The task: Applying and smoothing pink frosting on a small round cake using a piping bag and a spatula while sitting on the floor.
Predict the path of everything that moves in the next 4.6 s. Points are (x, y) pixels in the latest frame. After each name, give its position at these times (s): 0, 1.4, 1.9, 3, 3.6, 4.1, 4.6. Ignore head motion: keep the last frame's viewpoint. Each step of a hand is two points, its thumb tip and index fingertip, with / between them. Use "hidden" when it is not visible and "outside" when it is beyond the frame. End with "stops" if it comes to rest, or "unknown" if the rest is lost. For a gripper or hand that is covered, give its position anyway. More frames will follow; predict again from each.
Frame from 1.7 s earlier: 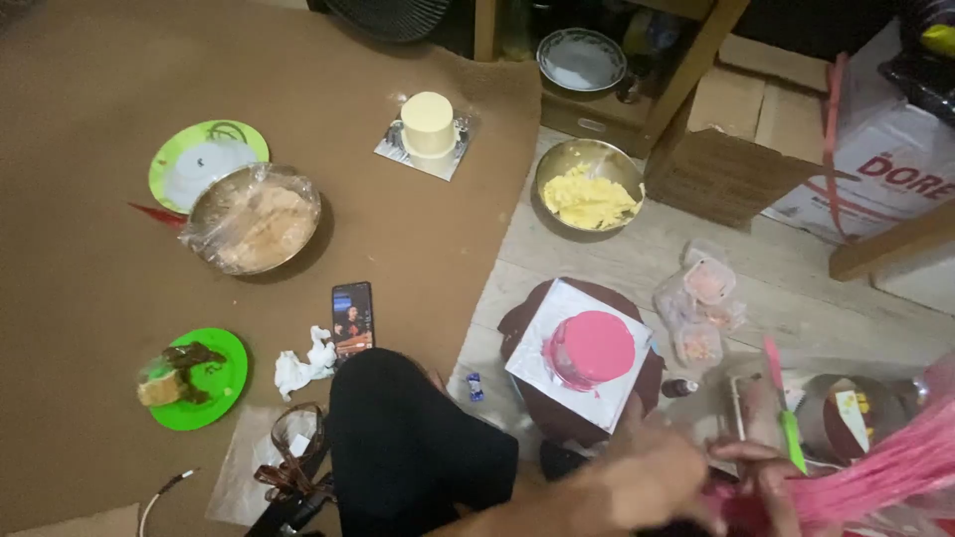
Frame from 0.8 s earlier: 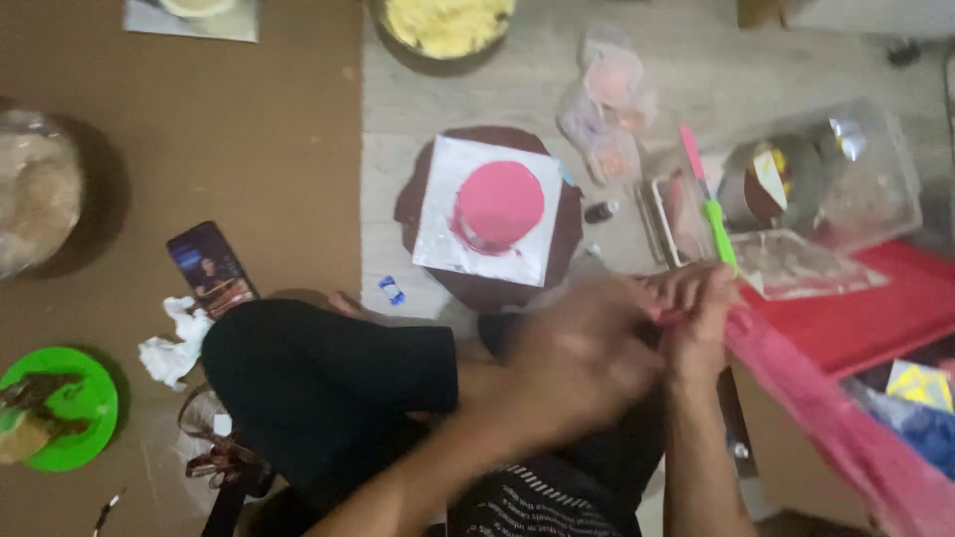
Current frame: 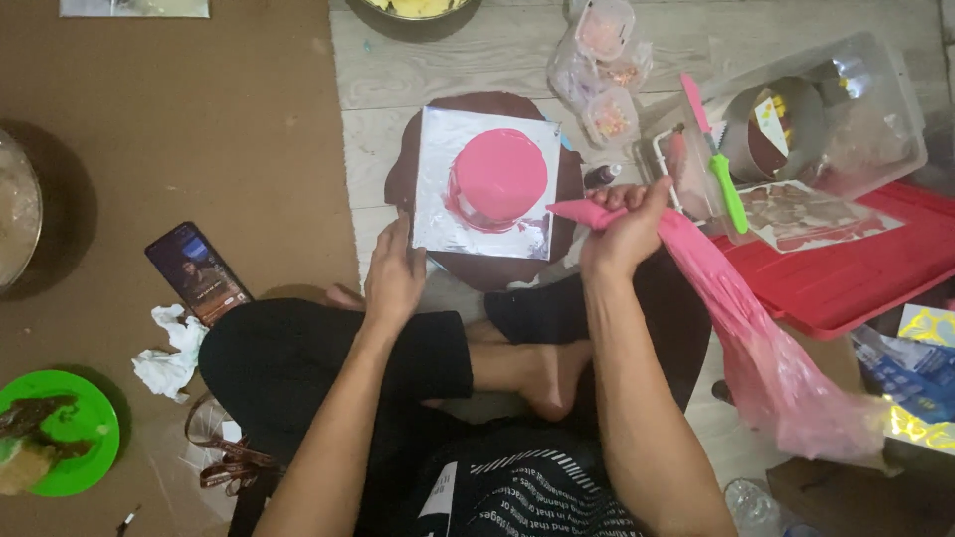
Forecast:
pink piping bag: (716, 291) (720, 265) (718, 265) (711, 264) (707, 260) (703, 259) (698, 259)
left hand: (421, 249)/(406, 215) (449, 279)/(439, 247) (454, 293)/(445, 266) (458, 303)/(455, 286) (453, 293)/(448, 270) (451, 300)/(448, 280) (454, 304)/(451, 290)
right hand: (675, 178)/(638, 212) (667, 159)/(634, 189) (665, 158)/(632, 190) (658, 160)/(631, 194) (657, 160)/(631, 190) (650, 162)/(627, 192) (648, 164)/(626, 194)

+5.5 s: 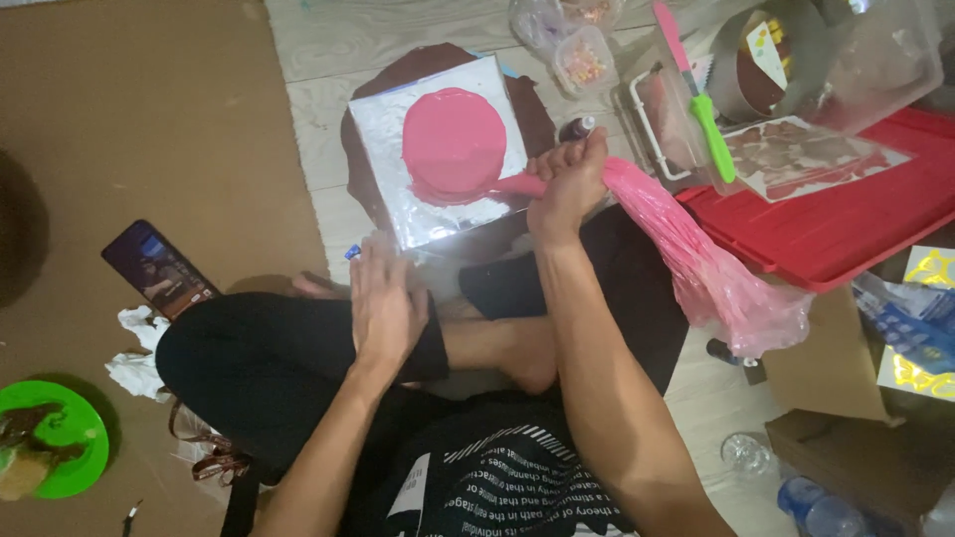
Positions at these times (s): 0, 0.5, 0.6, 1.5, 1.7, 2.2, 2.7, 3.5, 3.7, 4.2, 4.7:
left hand: (419, 289)/(417, 271) (429, 298)/(423, 281) (434, 301)/(432, 291) (423, 293)/(423, 279) (428, 294)/(423, 283) (426, 294)/(422, 278) (416, 293)/(409, 272) (430, 296)/(426, 284) (422, 292)/(420, 273) (426, 297)/(422, 278) (432, 297)/(431, 289)

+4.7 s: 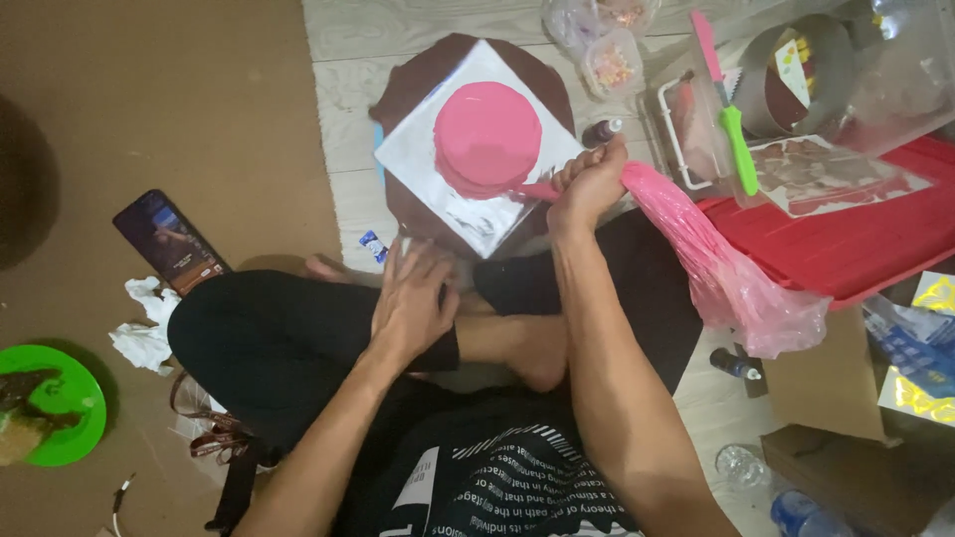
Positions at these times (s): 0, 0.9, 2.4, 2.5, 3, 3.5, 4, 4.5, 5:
pink piping bag: (686, 228) (735, 242) (818, 28) (784, 76) stops
green-handled spatula: (725, 104) (725, 104) (725, 104) (725, 104) (667, 127) (366, 98) (403, 87) (338, 156) (336, 170)
pink cake on foil board: (486, 139) (483, 143) (469, 154) (469, 154) (469, 154) (469, 154) (469, 154) (471, 165) (464, 174)
brown-covered turntable: (475, 149) (470, 152) (462, 163) stops
left hand: (451, 286)/(450, 278) (449, 287)/(448, 276) (427, 300)/(427, 284) (425, 298)/(427, 282) (420, 294)/(414, 272) (440, 320)/(436, 289) (459, 327)/(459, 290) (440, 290)/(438, 281) (428, 289)/(424, 280)
right hand: (624, 133)/(604, 171) (683, 144)/(650, 182) (821, 102)/(849, 65) (741, 135)/(774, 98) (689, 163)/(704, 140) (446, 84)/(431, 64) (436, 59)/(464, 36) (385, 121)/(417, 117) (380, 140)/(414, 119)

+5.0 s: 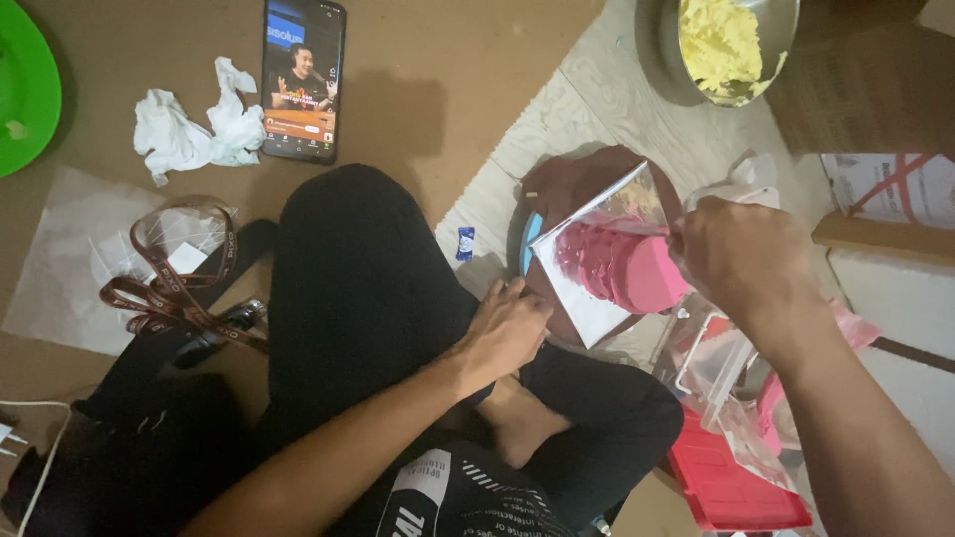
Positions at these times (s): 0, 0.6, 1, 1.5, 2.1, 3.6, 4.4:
green-handled spatula: (668, 233) (653, 250) (680, 230) (648, 258) (641, 249) (656, 248) (654, 269)
left hand: (542, 328)/(540, 317) (535, 311)/(538, 281) (533, 308)/(536, 276) (522, 295)/(534, 245) (533, 292)/(535, 245) (546, 289)/(544, 238) (545, 285)/(549, 238)
right hand: (678, 229)/(712, 241) (680, 251)/(697, 270) (688, 229)/(720, 243) (667, 261)/(676, 264) (659, 246)/(677, 250) (677, 243)/(668, 243) (676, 266)/(681, 269)

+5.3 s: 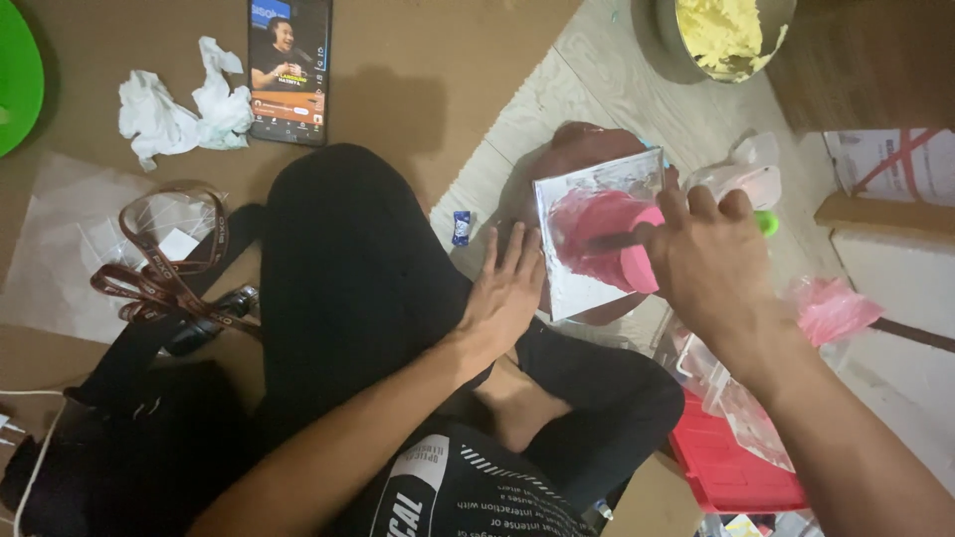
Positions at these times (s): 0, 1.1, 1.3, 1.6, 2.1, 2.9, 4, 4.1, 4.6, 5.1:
green-handled spatula: (642, 237) (670, 223) (667, 196) (637, 236) (653, 216) (661, 210) (677, 212) (677, 203) (672, 210) (649, 234)
left hand: (525, 284)/(537, 255) (543, 284)/(537, 241) (537, 301)/(544, 283) (542, 303)/(540, 280) (527, 321)/(526, 315) (530, 270)/(512, 229) (529, 264)/(499, 228) (526, 270)/(505, 251) (541, 256)/(513, 248) (535, 240)/(504, 208)
right hand: (670, 241)/(666, 239) (693, 228)/(686, 222) (681, 203)/(695, 201) (653, 232)/(662, 234) (670, 213)/(683, 215) (678, 214)/(677, 183) (695, 214)/(707, 219) (690, 204)/(703, 210) (696, 217)/(697, 217) (675, 234)/(687, 239)

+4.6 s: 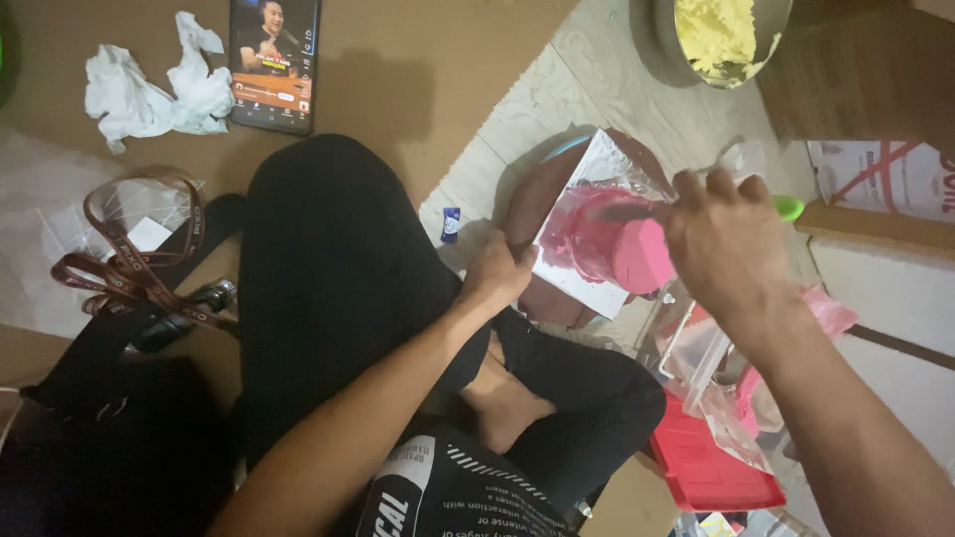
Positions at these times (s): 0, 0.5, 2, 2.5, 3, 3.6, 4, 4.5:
green-handled spatula: (664, 210) (640, 233) (664, 219) (674, 208) (648, 233) (693, 196) (652, 228) (669, 210)
left hand: (530, 252)/(502, 243) (524, 235)/(495, 202) (531, 270)/(513, 251) (542, 275)/(523, 266) (536, 267)/(507, 245) (532, 259)/(503, 233) (539, 247)/(513, 218) (534, 265)/(503, 240)
right hand: (688, 218)/(688, 218) (667, 234)/(677, 240) (679, 226)/(691, 231) (688, 215)/(701, 220) (666, 241)/(680, 253) (714, 206)/(726, 211) (670, 224)/(665, 213) (682, 212)/(667, 157)

